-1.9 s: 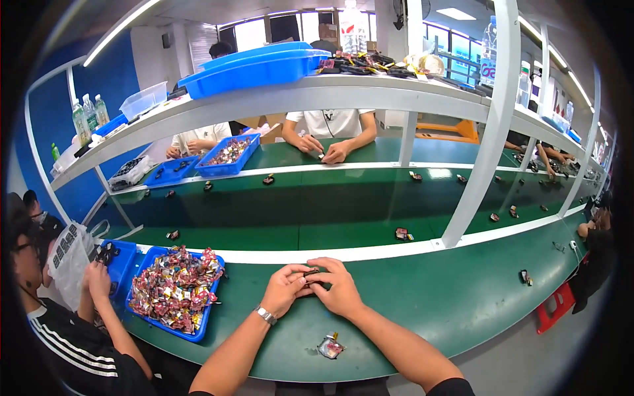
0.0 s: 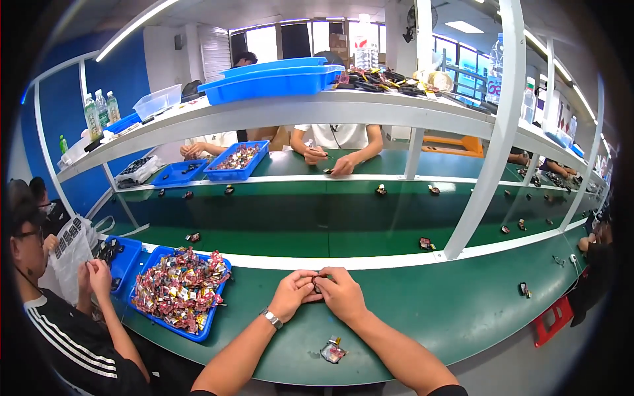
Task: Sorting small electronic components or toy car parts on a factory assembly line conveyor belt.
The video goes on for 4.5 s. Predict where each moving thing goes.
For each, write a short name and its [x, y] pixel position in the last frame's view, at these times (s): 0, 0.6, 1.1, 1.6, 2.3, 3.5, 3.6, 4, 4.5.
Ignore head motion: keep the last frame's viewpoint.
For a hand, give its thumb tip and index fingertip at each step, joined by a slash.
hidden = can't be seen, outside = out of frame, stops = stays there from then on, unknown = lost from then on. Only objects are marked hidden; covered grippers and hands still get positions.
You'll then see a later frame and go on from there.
small black casing with red circuit board: [317, 284] [350, 236] [393, 241] stops
small black casing with red circuit board: [333, 351] [333, 351] [334, 350] [328, 303] [330, 301] [329, 300] [328, 301] [326, 297] [325, 294]
left hand: [311, 284]/[315, 275] [305, 274]/[308, 265] [316, 282]/[321, 276] [323, 297]/[332, 294] [320, 295]/[326, 289] [326, 298]/[330, 297] [325, 299]/[329, 300] [321, 294]/[322, 294] [320, 292]/[326, 286]
right hand: [318, 286]/[317, 279] [352, 240]/[354, 229] [332, 365]/[345, 337] [341, 311]/[328, 276] [332, 295]/[326, 274] [335, 302]/[337, 295] [334, 303]/[335, 297] [334, 298]/[336, 293] [332, 298]/[329, 293]

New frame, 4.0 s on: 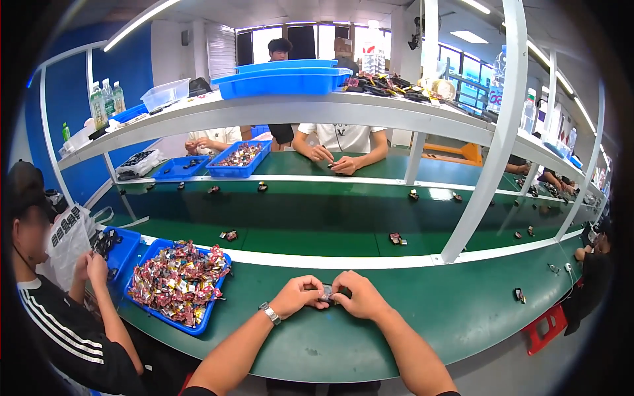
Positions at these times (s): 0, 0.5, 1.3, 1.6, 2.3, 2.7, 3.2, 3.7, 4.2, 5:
small black casing with red circuit board: [327, 294] [325, 291] [325, 292] [323, 293] [320, 290] stops
left hand: [322, 292]/[323, 292] [320, 289]/[327, 284] [322, 291]/[324, 288] [321, 290]/[326, 284] [318, 287]/[324, 280] [316, 286]/[322, 279] stops
right hand: [334, 296]/[336, 291] [333, 296]/[330, 291] [330, 298]/[328, 292] [327, 296]/[326, 291] [326, 294]/[325, 288] [325, 293]/[322, 287] stops

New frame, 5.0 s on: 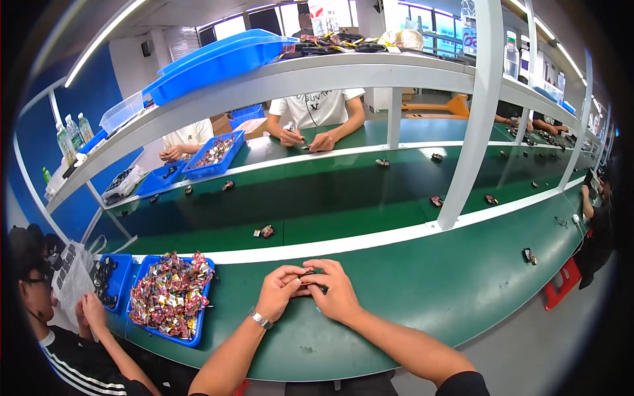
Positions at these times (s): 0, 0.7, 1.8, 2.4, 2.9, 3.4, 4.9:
small black casing with red circuit board: [307, 280] [307, 278] [307, 267] [368, 213] stops
small black casing with red circuit board: [266, 232] [266, 232] [266, 232] [288, 232] [284, 290] [297, 286] [297, 281]
left hand: [300, 279]/[303, 270] [301, 277]/[307, 268] [300, 272]/[302, 261] [287, 262]/[291, 259] [292, 265]/[308, 265] [300, 278]/[307, 264] [296, 277]/[302, 267]
right hand: [310, 286]/[303, 277] [311, 281]/[308, 276] [308, 279]/[306, 264] [299, 233]/[310, 215] [311, 288]/[300, 261] [317, 282]/[313, 276] [305, 282]/[302, 277]

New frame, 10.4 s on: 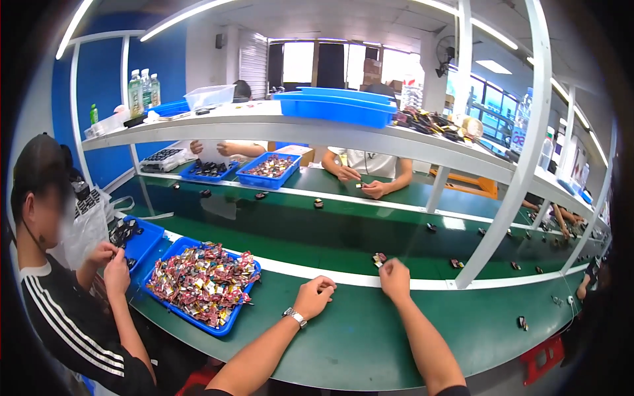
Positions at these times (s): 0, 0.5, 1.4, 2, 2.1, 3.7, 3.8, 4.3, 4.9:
small black casing with red circuit board: [380, 260] [431, 258] stops
small black casing with red circuit board: [522, 323] [522, 323] [510, 317] [349, 300] [350, 299] [352, 297] stops
left hand: [331, 287]/[333, 286] [331, 287]/[332, 288] [330, 293]/[330, 294] [336, 288]/[339, 284] [336, 287]/[339, 283] [343, 300]/[351, 289] [343, 298]/[350, 288] [342, 294]/[347, 288] [338, 295]/[344, 287]
right hand: [381, 268]/[386, 269] [384, 281]/[393, 290] [504, 320]/[510, 315] [349, 311]/[349, 285] [350, 311]/[350, 284] [351, 304]/[350, 299] [350, 302]/[349, 297] stops

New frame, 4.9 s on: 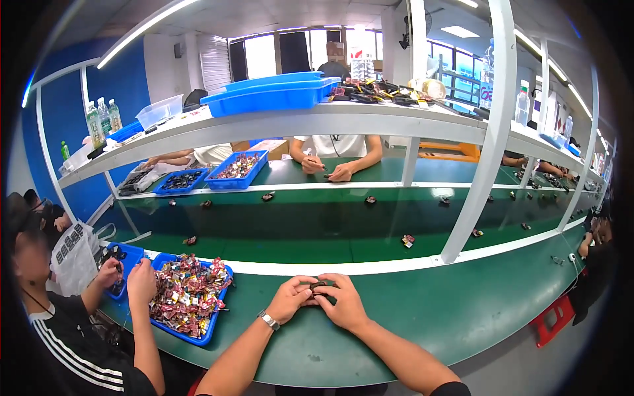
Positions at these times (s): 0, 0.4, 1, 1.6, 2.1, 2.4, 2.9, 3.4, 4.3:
small black casing with red circuit board: [318, 289] [318, 289] [316, 289] [316, 289] [319, 293] [320, 293] [319, 296] [350, 250] [367, 248]
small black casing with red circuit board: [190, 241] [190, 241] [190, 241] [190, 241] [190, 241] [190, 241] [190, 241] [190, 241] [150, 245]
left hand: [310, 290]/[315, 281] [310, 291]/[317, 283] [310, 287]/[317, 279] [313, 288]/[317, 281] [314, 287]/[317, 282] [316, 290]/[319, 283] [315, 290]/[318, 284] [318, 286]/[322, 280] [341, 311]/[345, 304]
right hand: [320, 297]/[316, 290] [320, 296]/[316, 290] [322, 291]/[322, 285] [320, 291]/[321, 285] [323, 288]/[324, 280] [324, 287]/[325, 280] [322, 289]/[323, 282] [351, 243]/[357, 241] [240, 249]/[239, 232]

